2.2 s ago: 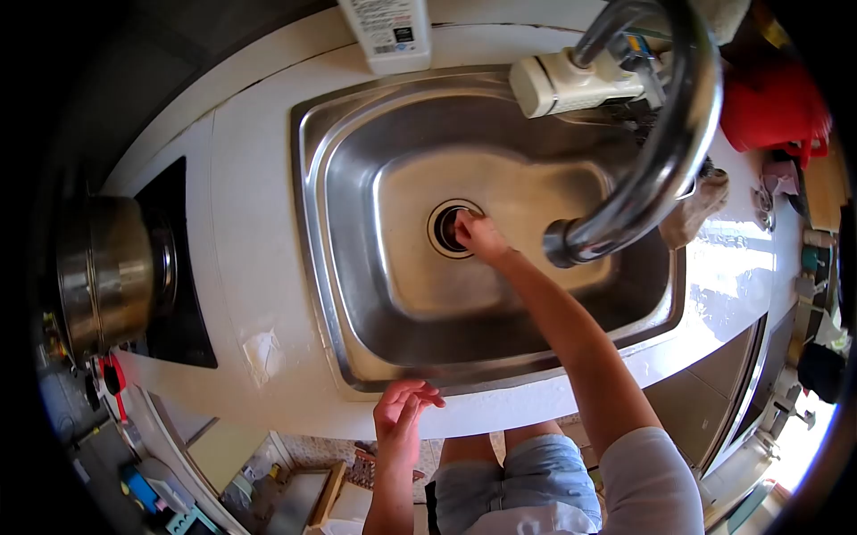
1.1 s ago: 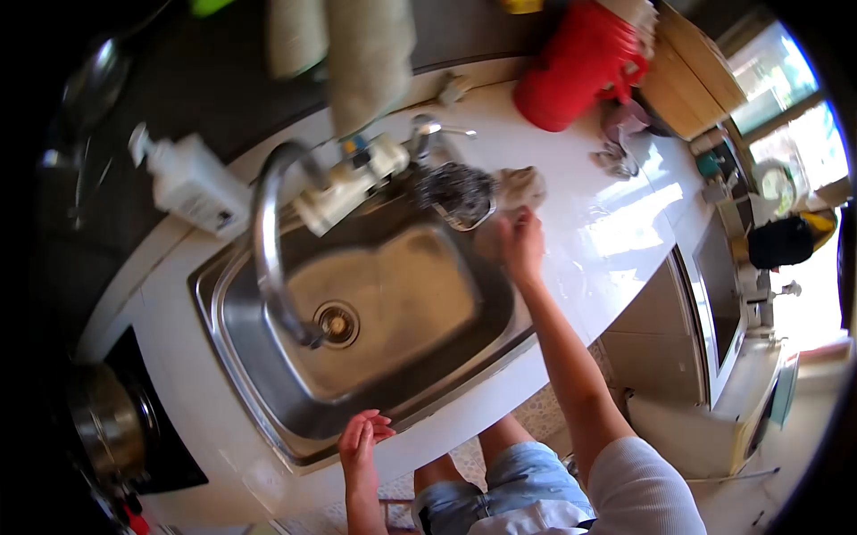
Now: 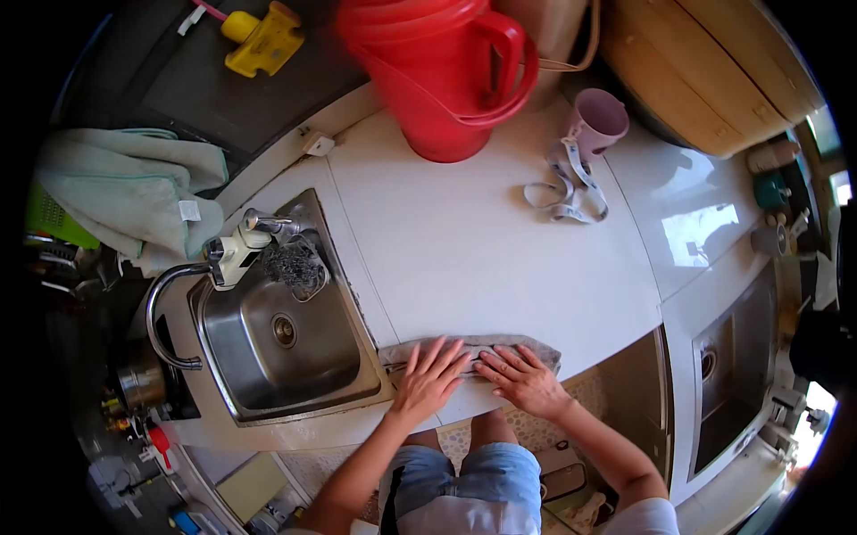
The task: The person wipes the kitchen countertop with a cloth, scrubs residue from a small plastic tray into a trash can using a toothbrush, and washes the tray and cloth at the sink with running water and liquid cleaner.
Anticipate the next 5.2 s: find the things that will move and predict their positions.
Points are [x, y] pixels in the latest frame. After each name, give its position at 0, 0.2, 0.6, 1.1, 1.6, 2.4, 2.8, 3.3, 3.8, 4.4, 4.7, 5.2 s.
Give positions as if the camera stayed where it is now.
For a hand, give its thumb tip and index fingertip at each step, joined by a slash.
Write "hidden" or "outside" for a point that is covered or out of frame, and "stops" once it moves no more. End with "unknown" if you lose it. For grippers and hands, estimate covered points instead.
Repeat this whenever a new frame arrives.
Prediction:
grey-brown cleaning cloth: [471, 354] [466, 312] [424, 199] [431, 380] [359, 189] [433, 289] [487, 231] [539, 204] [619, 204] [459, 225] [455, 321] [460, 249]
pink cup with strap: [596, 123] [596, 123] [596, 123] [596, 123] [596, 123] [596, 123] [596, 123] [651, 167] [781, 264] [573, 157] [587, 153] [589, 138]
left hand: [458, 380]/[464, 351] [457, 324]/[457, 289] [406, 189]/[397, 160] [423, 408]/[409, 379] [342, 185]/[320, 170] [412, 313]/[395, 278] [528, 219]/[484, 196] [595, 213]/[572, 171] [662, 230]/[665, 192] [482, 207]/[471, 179] [501, 309]/[467, 287] [491, 242]/[482, 207]
right hand: [494, 392]/[479, 364] [487, 331]/[466, 303] [423, 202]/[407, 178] [448, 412]/[435, 387] [344, 189]/[340, 173] [441, 301]/[437, 286] [563, 197]/[582, 195] [643, 199]/[665, 192] [776, 298]/[790, 298] [586, 184]/[591, 169] [589, 181]/[595, 160] [614, 196]/[647, 151]

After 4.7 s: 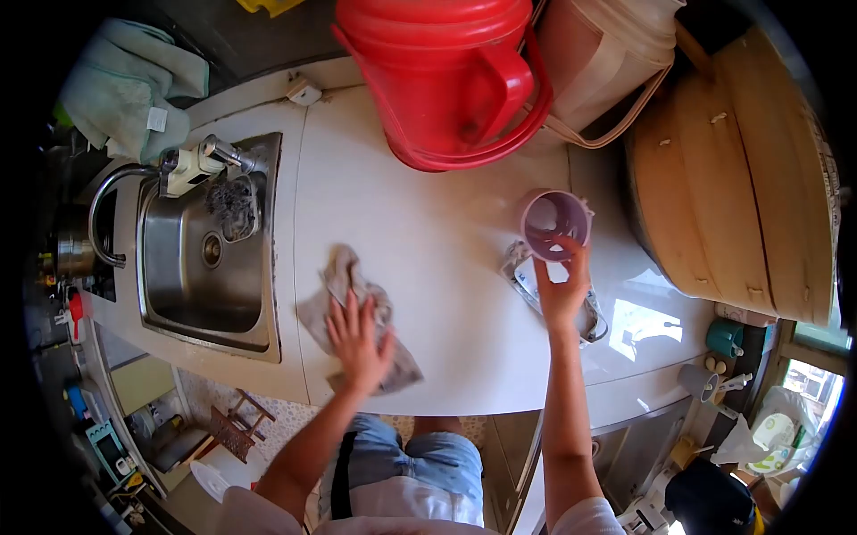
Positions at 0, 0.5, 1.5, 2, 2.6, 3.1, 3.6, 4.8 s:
grey-brown cleaning cloth: [356, 318] [388, 254] [310, 256] [280, 279] [280, 279] [280, 279] [287, 353] [258, 119]
pink cup with strap: [556, 225] [566, 212] [532, 247] [236, 415] [193, 388] [184, 362] hidden hidden
left hand: [399, 331]/[376, 298] [417, 266]/[422, 230] [311, 240]/[288, 214] [206, 443]/[190, 393] [203, 392]/[184, 387] [220, 407]/[215, 403] [215, 341]/[204, 323] [254, 305]/[240, 291]
right hand: [540, 256]/[556, 241] [559, 279]/[616, 255] [536, 301]/[553, 271] [246, 439]/[234, 429] [198, 414]/[183, 409] [236, 366]/[227, 351] [274, 382]/[267, 359] [259, 141]/[254, 128]

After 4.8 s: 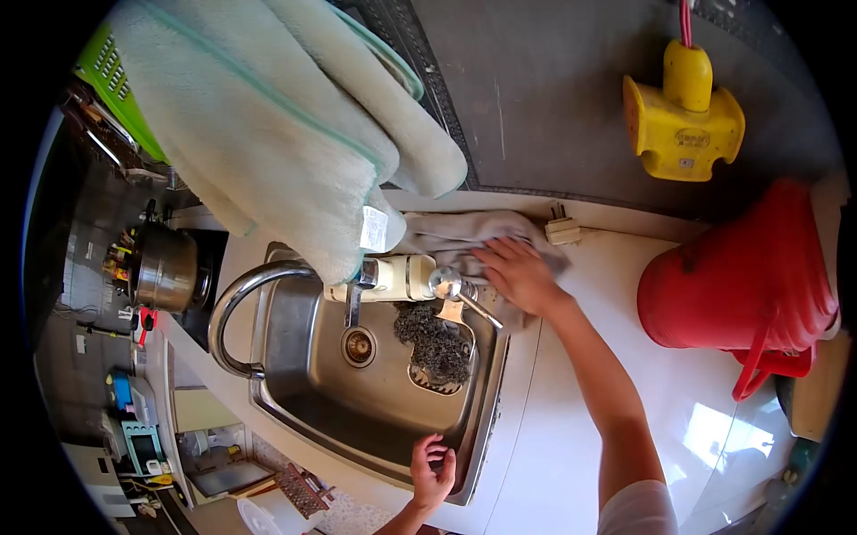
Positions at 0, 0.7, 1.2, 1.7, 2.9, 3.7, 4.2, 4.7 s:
grey-brown cleaning cloth: [485, 241] [576, 286] [425, 484] [258, 408] [246, 240] [314, 227] [320, 229] [258, 237]
white pump soap bottle: [275, 205] [275, 205] [275, 205] [275, 205] [275, 205] [276, 181] [214, 223] [308, 182]
left hand: [451, 452]/[435, 436] [436, 466]/[430, 453] [352, 507]/[341, 495] [256, 449]/[261, 441] [219, 256]/[224, 245] [264, 208]/[235, 183] [208, 248]/[174, 213] [283, 218]/[247, 177]
right hand: [489, 272]/[479, 251] [555, 284]/[563, 259] [390, 495]/[394, 472] [235, 401]/[240, 385] [228, 254]/[233, 229] [296, 233]/[311, 224] [294, 231]/[306, 214] [251, 267]/[250, 247]

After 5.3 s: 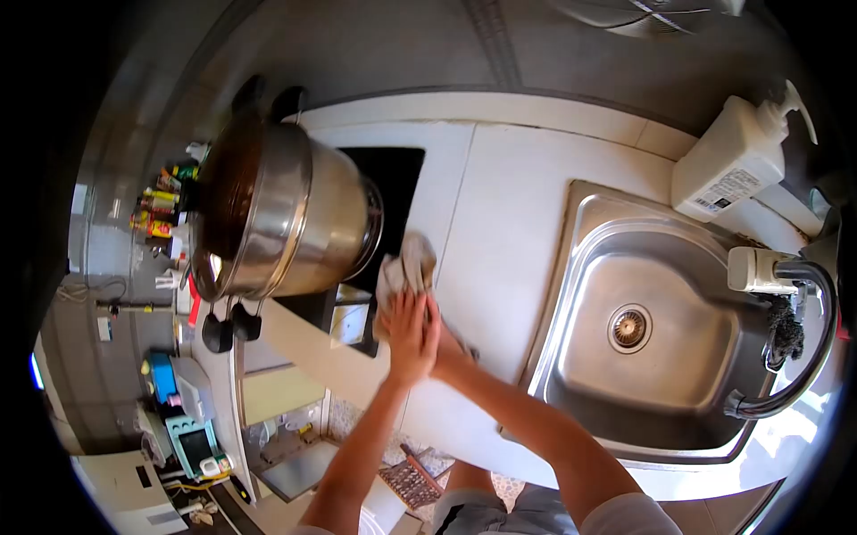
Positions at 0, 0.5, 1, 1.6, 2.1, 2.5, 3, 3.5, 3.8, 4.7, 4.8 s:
grey-brown cleaning cloth: [408, 278] [517, 420] [284, 329] [333, 317] [300, 206] [295, 278] [229, 291] [219, 320] [232, 247] [197, 303] [194, 306]
red plastic water ladle: [202, 279] [202, 279] [202, 279] [202, 279] [202, 279] [202, 279] [202, 279] [202, 279] [208, 292] [198, 358] [190, 351]
left hand: [434, 323]/[422, 297] [519, 477]/[531, 454] [301, 386]/[300, 378] [280, 365]/[270, 357] [260, 318]/[251, 311] [260, 321]/[252, 315] [221, 335]/[214, 332] [188, 314]/[177, 308] [196, 314]/[190, 306] [195, 375]/[192, 375] [188, 369]/[184, 369]
right hand: [404, 339]/[390, 310] [460, 461]/[460, 434] [278, 355]/[277, 338] [327, 325]/[333, 305] [285, 214]/[292, 200] [294, 280]/[294, 260] [229, 299]/[226, 282] [223, 336]/[218, 325] [228, 246]/[226, 231] [198, 311]/[193, 301] [195, 318]/[190, 310]

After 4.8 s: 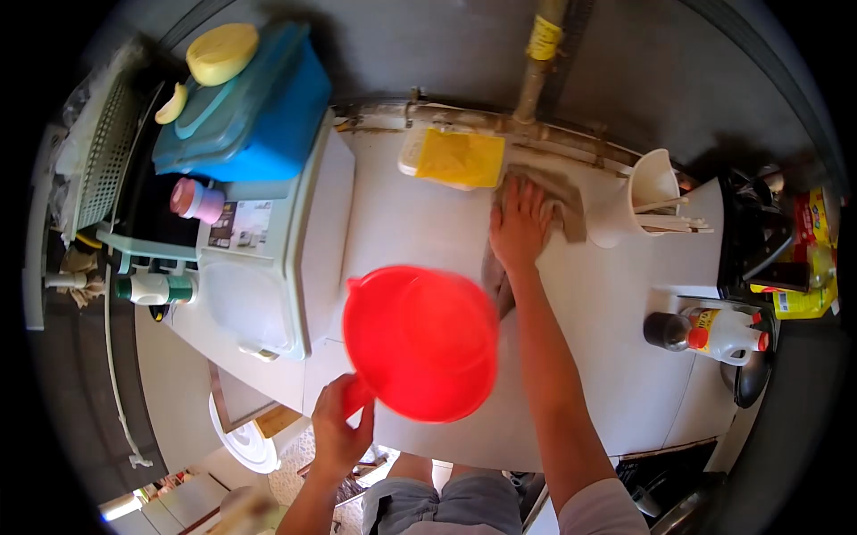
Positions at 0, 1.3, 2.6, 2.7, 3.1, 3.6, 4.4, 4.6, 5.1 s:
grey-brown cleaning cloth: [538, 221] [374, 362] [280, 270] [265, 289] [371, 344] [476, 534] outside outside outside
red plastic water ladle: [420, 342] [548, 232] stops
metal-framed cabinet door: hidden [215, 388] [264, 380] [275, 389] [264, 381] hidden hidden hidden hidden
left hand: [370, 399]/[357, 378] [233, 409]/[212, 405] [258, 398]/[270, 399] [260, 400]/[275, 400] [274, 421]/[280, 419] [367, 500]/[372, 492] outside unknown
right hand: [495, 209]/[517, 179] [275, 379]/[280, 355] [204, 292]/[202, 276] [201, 321]/[195, 307] [318, 403]/[297, 384] outside outside outside outside

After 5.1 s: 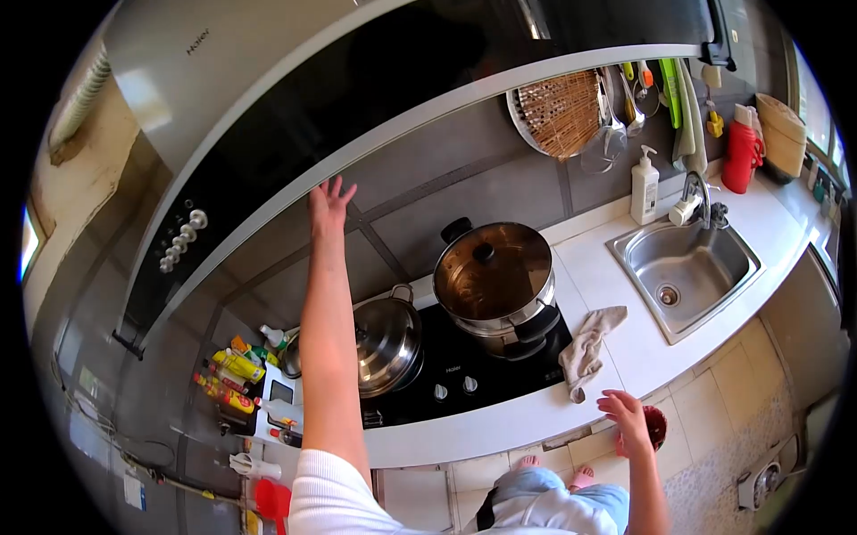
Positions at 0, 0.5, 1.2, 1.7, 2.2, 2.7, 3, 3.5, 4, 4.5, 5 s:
small amber plastic oil tray: hidden hidden [392, 210] [615, 370] [678, 443] [672, 437] [657, 423] [637, 431] [641, 421] [638, 423] [635, 428]
white toothbrush: hidden hidden hidden hidden [641, 446] [641, 446] [641, 446] [640, 442] [647, 439] [651, 437] [662, 439]
left hand: [307, 168]/[318, 174] [304, 147]/[315, 137] [374, 233]/[387, 180] [587, 402]/[619, 324] [654, 466]/[675, 410] [666, 445]/[672, 418] [655, 431]/[653, 411] [639, 439]/[631, 422] [639, 430]/[639, 410] [634, 434]/[640, 413] [631, 437]/[637, 417]
right hand: [611, 396]/[603, 394] [599, 399]/[591, 397] [577, 394]/[569, 392] [610, 443]/[662, 402] [668, 473]/[708, 442] [687, 447]/[702, 435] [660, 453]/[664, 447] [634, 449]/[632, 449] [647, 447]/[650, 444] [656, 438]/[656, 437] [675, 438]/[673, 438]

